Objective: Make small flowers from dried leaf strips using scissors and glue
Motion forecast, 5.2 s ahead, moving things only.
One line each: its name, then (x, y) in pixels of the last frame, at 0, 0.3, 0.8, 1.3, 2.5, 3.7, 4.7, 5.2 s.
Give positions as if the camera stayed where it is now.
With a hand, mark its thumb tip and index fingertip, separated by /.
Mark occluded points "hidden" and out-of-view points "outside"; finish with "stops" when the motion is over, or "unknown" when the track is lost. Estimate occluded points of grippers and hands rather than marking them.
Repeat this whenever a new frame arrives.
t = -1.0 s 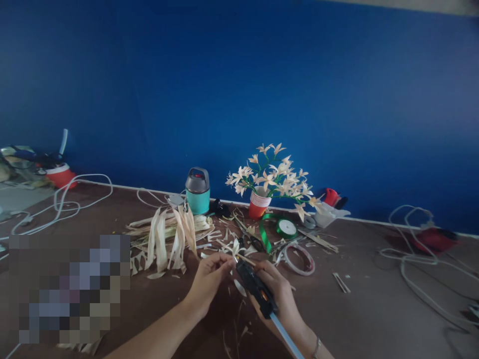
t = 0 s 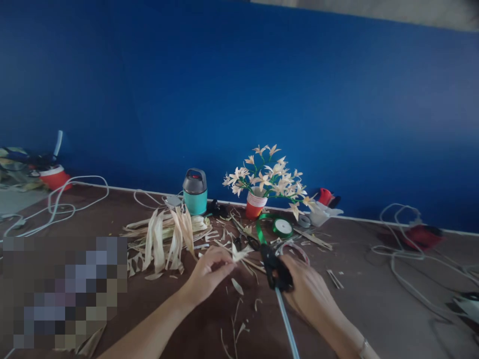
black hot glue gun: (275, 268) (288, 289) (286, 271) (296, 270) stops
small dried-leaf flower: (239, 255) (229, 246) (223, 242) (226, 244) (217, 238) (225, 243) (232, 252) (232, 256)
small dried-leaf petal: hidden hidden hidden hidden hidden (248, 245) (237, 258) hidden
left hand: (235, 266)/(238, 273) (228, 257)/(229, 263) (223, 250)/(224, 253) (224, 253)/(225, 256) (219, 247)/(217, 253) (226, 254)/(221, 259) (236, 263)/(230, 267) (232, 265)/(230, 270)
right hand: (281, 283)/(273, 274) (300, 299)/(286, 286) (287, 275)/(276, 264) (242, 282)/(237, 284) (250, 247)/(248, 235) (251, 246)/(251, 250) (244, 259)/(244, 263) (242, 259)/(241, 262)

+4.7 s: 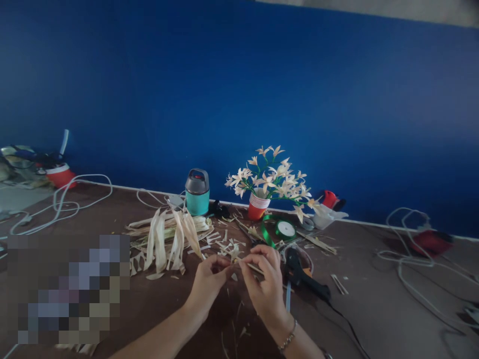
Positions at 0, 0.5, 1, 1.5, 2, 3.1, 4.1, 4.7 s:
left hand: (238, 265)/(231, 269) (234, 267)/(231, 272) (231, 268)/(230, 272) (231, 270)/(231, 273) (231, 269)/(231, 273) (240, 270)/(237, 275) (237, 270)/(236, 278) (225, 264)/(231, 266)
right hand: (246, 261)/(245, 265) (244, 261)/(243, 264) (245, 260)/(244, 264) (245, 261)/(244, 264) (245, 261)/(244, 264) (246, 263)/(245, 268) (244, 264)/(244, 269) (253, 259)/(250, 275)

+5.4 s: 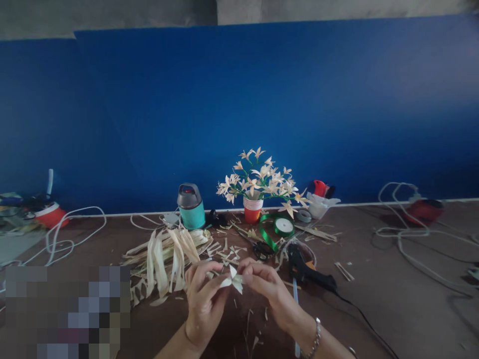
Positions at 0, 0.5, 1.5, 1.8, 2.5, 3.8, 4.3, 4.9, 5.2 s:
small dried-leaf flower: (233, 279) (234, 276) (236, 278) (236, 277) (242, 266) (236, 271) (240, 275) (243, 284) (243, 285)
left hand: (222, 278)/(230, 278) (228, 279)/(232, 277) (229, 277)/(232, 279) (228, 275)/(232, 277) (230, 273)/(231, 268) (225, 273)/(230, 275) (234, 279)/(234, 281) (245, 290)/(242, 293) (245, 289)/(242, 293)
right hand: (245, 278)/(246, 288) (234, 292)/(238, 293) (244, 275)/(249, 288) (243, 279)/(248, 286) (248, 271)/(247, 274) (246, 271)/(244, 274) (247, 275)/(249, 282) (251, 281)/(249, 288) (249, 280)/(248, 285)

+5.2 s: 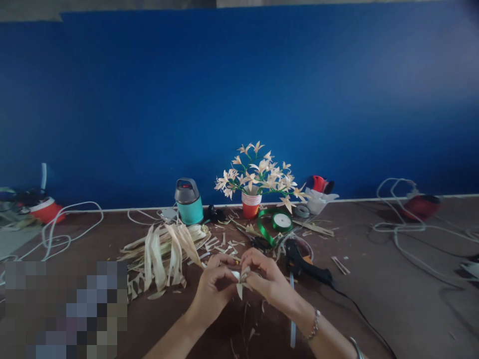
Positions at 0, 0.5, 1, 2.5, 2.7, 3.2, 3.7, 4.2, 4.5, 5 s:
left hand: (242, 283)/(239, 287) (235, 277)/(234, 282) (234, 277)/(236, 281) (232, 277)/(231, 282) (233, 277)/(232, 283) (242, 287)/(242, 289) (239, 283)/(236, 291) (247, 289)/(241, 287) (245, 284)/(241, 291) (247, 300)/(241, 298)
right hand: (246, 274)/(245, 279) (243, 269)/(245, 280) (247, 275)/(243, 281) (240, 278)/(244, 283) (241, 275)/(241, 273) (247, 283)/(245, 286) (243, 277)/(240, 272) (243, 276)/(244, 277) (245, 278)/(246, 278) (241, 287)/(243, 285)

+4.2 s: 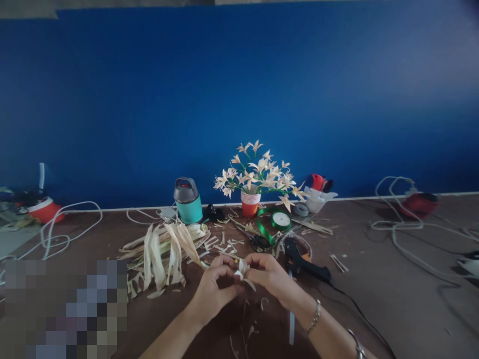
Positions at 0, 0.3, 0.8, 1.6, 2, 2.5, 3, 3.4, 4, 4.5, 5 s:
small dried-leaf flower: (242, 272) (244, 271) (242, 279) (237, 281) (236, 280) (235, 281) (233, 270) (227, 257) (223, 252) stops
left hand: (247, 287)/(241, 285) (244, 282)/(240, 289) (246, 298)/(240, 296) (241, 284)/(237, 288) (244, 289)/(239, 286) (240, 281)/(236, 283) (231, 273)/(229, 277) (231, 265)/(228, 271) (229, 261)/(229, 261) (225, 259)/(221, 262) (216, 261)/(219, 267)
right hand: (243, 274)/(243, 275) (244, 277)/(245, 277) (240, 285)/(242, 283) (242, 282)/(245, 280) (242, 284)/(245, 281) (241, 275)/(245, 278) (231, 280)/(233, 291) (246, 270)/(251, 283) (315, 276)/(306, 257) (285, 262)/(276, 260) (263, 246)/(255, 242)

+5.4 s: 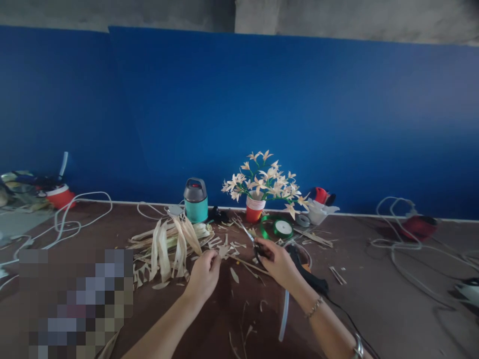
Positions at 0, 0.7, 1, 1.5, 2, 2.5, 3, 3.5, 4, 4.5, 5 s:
black-handled scissors: (257, 246) (245, 262) (249, 260) (251, 258) (253, 256) (252, 256) (253, 257) (256, 260) (247, 278) (244, 280) (243, 279)
short dried-leaf piece: hidden hidden hidden hidden hidden hidden (228, 253) (241, 263) (233, 262) (229, 256) (229, 256)
left hand: (219, 257)/(221, 267) (216, 260)/(221, 265) (216, 259)/(219, 261) (236, 282)/(242, 277) (233, 271)/(237, 270) (228, 266)/(233, 268) (226, 270)/(234, 272) (238, 270)/(240, 268) (233, 258)/(231, 268) (229, 257)/(226, 264) (231, 260)/(227, 264)
right hand: (264, 259)/(254, 242) (252, 274)/(244, 261) (253, 273)/(247, 260) (257, 273)/(249, 258) (256, 271)/(249, 257) (255, 271)/(248, 258) (252, 270)/(248, 257) (244, 269)/(251, 258) (242, 286)/(241, 279) (242, 292)/(238, 284) (237, 291)/(235, 282)

